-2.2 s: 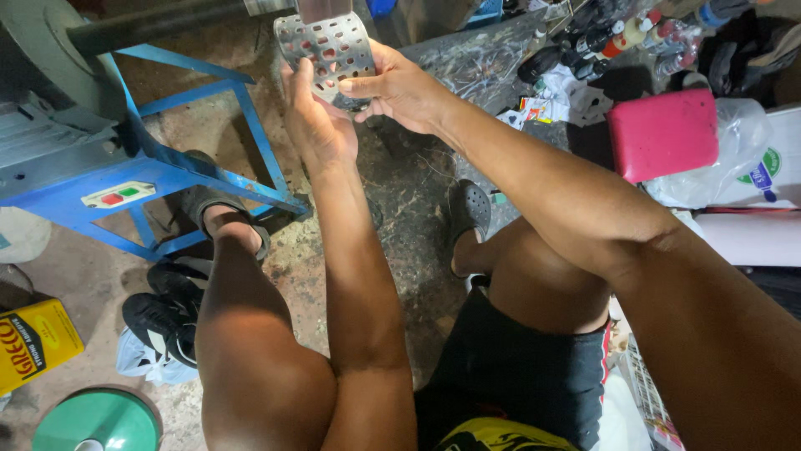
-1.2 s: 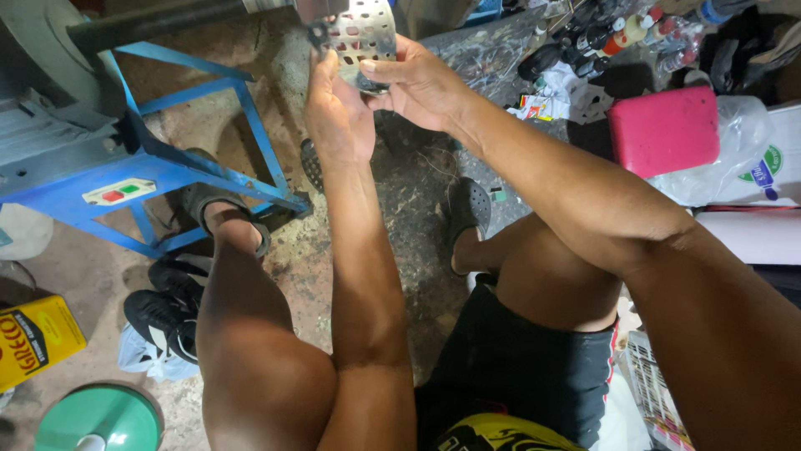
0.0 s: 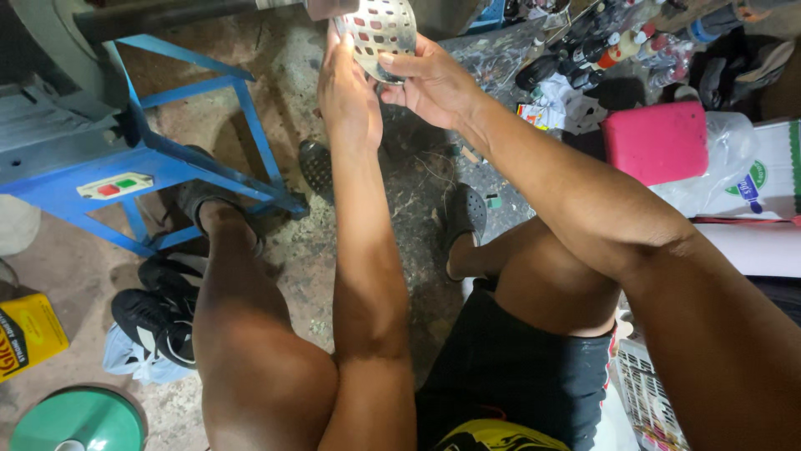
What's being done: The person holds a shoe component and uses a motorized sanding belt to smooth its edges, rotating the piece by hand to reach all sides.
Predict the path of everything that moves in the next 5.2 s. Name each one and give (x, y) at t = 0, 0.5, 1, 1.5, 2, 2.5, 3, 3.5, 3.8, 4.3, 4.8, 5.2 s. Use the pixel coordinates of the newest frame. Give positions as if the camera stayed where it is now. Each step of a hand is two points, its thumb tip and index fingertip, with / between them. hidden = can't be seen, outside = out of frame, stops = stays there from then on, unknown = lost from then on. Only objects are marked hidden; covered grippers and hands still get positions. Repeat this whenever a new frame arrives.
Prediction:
dark perforated rubber shoe sole: (380, 33) (381, 40) (378, 56) (382, 52) (390, 38) (386, 53) (387, 53) (381, 65) (372, 57) (405, 108) (370, 74) (364, 67)
left hand: (343, 40)/(344, 7) (345, 44)/(341, 19) (354, 71)/(344, 29) (344, 53)/(358, 31) (349, 15)/outside (355, 53)/(352, 23) (337, 41)/(351, 16) (336, 56)/(331, 18) (324, 58)/(318, 22) (378, 99)/(373, 50) (346, 65)/(349, 56) (322, 56)/(320, 20)
right hand: (386, 58)/(373, 38) (385, 66)/(372, 47) (388, 92)/(376, 70) (392, 90)/(381, 71) (395, 71)/(384, 49) (398, 100)/(382, 78) (393, 94)/(386, 69) (397, 114)/(380, 87) (397, 102)/(382, 78) (418, 104)/(412, 88) (393, 88)/(384, 71) (389, 71)/(361, 25)

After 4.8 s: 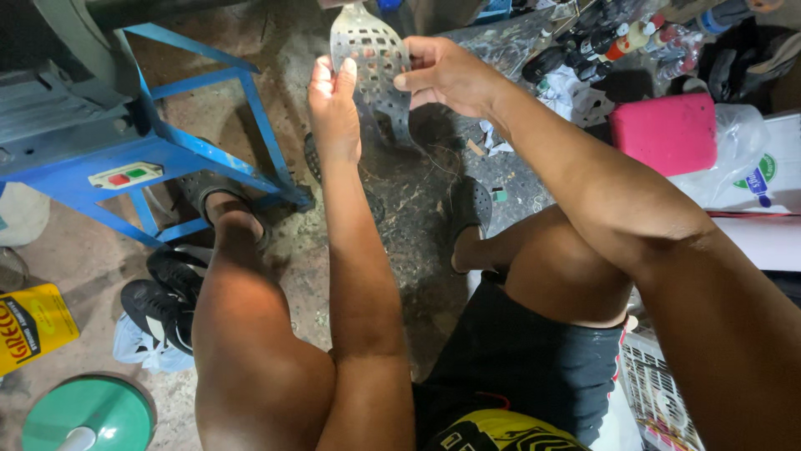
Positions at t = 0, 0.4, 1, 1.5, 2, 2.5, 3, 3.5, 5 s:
dark perforated rubber shoe sole: (373, 69) (367, 61) (354, 64) (364, 64) (372, 71) (361, 66) (364, 65) (343, 57) (379, 69)
left hand: (349, 60)/(352, 52) (326, 50)/(324, 15) (306, 39)/(306, 1) (318, 46)/(314, 5) (329, 52)/(333, 25) (309, 47)/(323, 21) (311, 41)/(340, 24) (286, 43)/(311, 19) (349, 54)/(347, 21)
right hand: (396, 83)/(387, 66) (392, 65)/(364, 19) (370, 59)/(340, 3) (389, 61)/(352, 28) (394, 76)/(365, 44) (375, 44)/(351, 20) (380, 42)/(357, 21) (348, 26)/(340, 18) (381, 55)/(367, 40)

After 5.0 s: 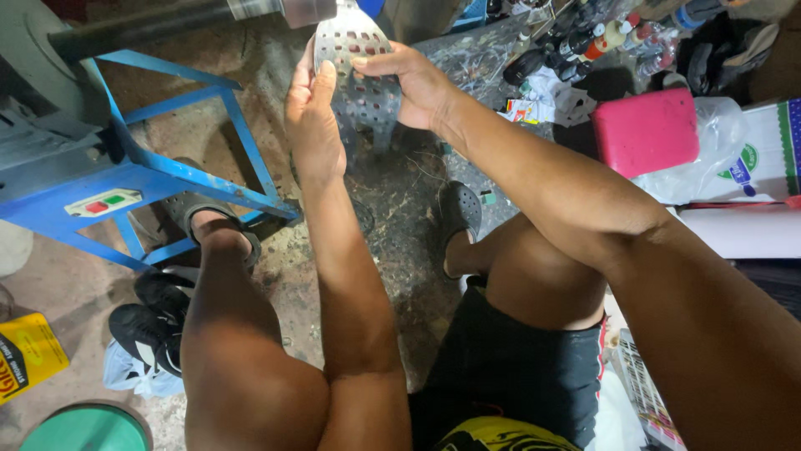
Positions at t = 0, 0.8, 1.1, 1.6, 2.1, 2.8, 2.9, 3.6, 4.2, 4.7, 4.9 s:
dark perforated rubber shoe sole: (358, 78) (358, 86) (357, 85) (361, 86) (354, 82) (353, 77) (353, 77) (353, 91) (341, 78) (351, 82) (353, 84)
left hand: (327, 64)/(323, 31) (330, 76)/(327, 43) (324, 58)/(322, 33) (327, 62)/(333, 36) (315, 51)/(312, 24) (319, 52)/(304, 12) (318, 53)/(303, 10) (327, 88)/(315, 44) (307, 69)/(274, 22) (323, 68)/(293, 22) (325, 67)/(294, 15)
right hand: (359, 64)/(345, 49) (361, 66)/(340, 51) (349, 46)/(331, 30) (353, 52)/(337, 36) (343, 36)/(328, 27) (346, 34)/(336, 26) (340, 31)/(332, 24) (349, 70)/(334, 47) (329, 39)/(322, 27) (347, 35)/(330, 15) (346, 35)/(328, 7)

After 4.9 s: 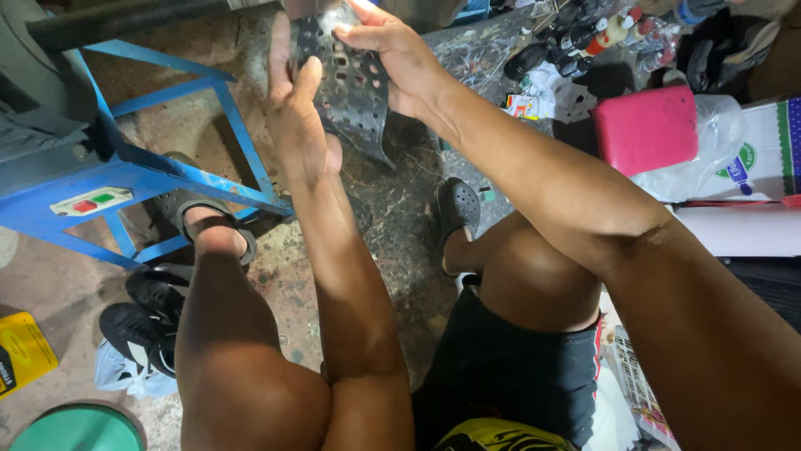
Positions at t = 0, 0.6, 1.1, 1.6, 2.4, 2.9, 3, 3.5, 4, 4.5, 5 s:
dark perforated rubber shoe sole: (347, 83) (345, 97) (346, 99) (350, 88) (345, 91) (343, 104) (346, 104) (347, 90) (340, 97) (425, 90) (410, 95)
left hand: (317, 66)/(283, 10) (319, 88)/(287, 30) (323, 96)/(289, 33) (322, 78)/(291, 23) (311, 82)/(282, 28) (318, 102)/(295, 43) (319, 100)/(298, 44) (318, 93)/(292, 33) (308, 95)/(287, 37) (194, 185)/(163, 178) (140, 219)/(150, 202)
right hand: (338, 31)/(319, 2) (341, 49)/(320, 18) (341, 58)/(319, 23) (344, 41)/(323, 13) (332, 40)/(320, 30) (336, 65)/(315, 36) (342, 67)/(318, 34) (336, 50)/(318, 21) (339, 57)/(315, 27) (437, 62)/(415, 53) (440, 98)/(421, 80)

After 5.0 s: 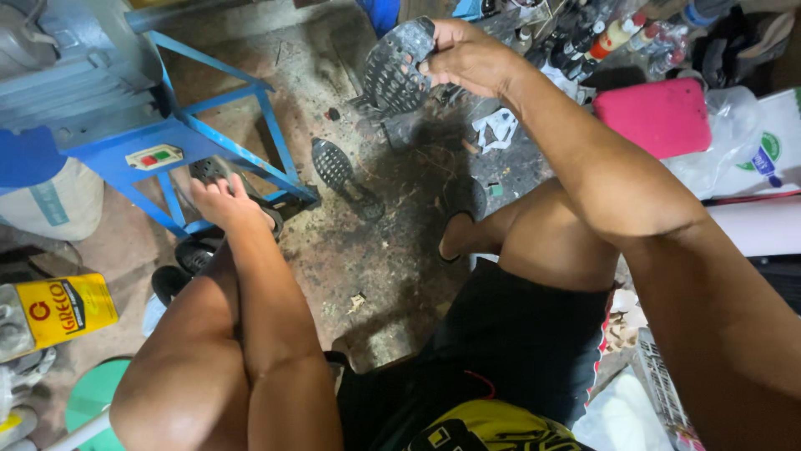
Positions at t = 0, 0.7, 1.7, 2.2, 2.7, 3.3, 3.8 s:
dark perforated rubber shoe sole: (397, 70) (354, 52) (314, 48) (355, 74) (374, 82) (392, 112) (408, 117)
left hand: (187, 184)/(199, 176) (240, 120)/(237, 114) (281, 45)/(279, 35) (176, 137)/(173, 135) (247, 164)/(271, 175) (352, 206)/(328, 223) (346, 219)/(323, 237)
right hand: (423, 73)/(406, 57) (374, 45)/(358, 27) (333, 17)/(328, 11) (368, 63)/(357, 62) (382, 83)/(375, 84) (405, 110)/(398, 103) (420, 122)/(416, 115)

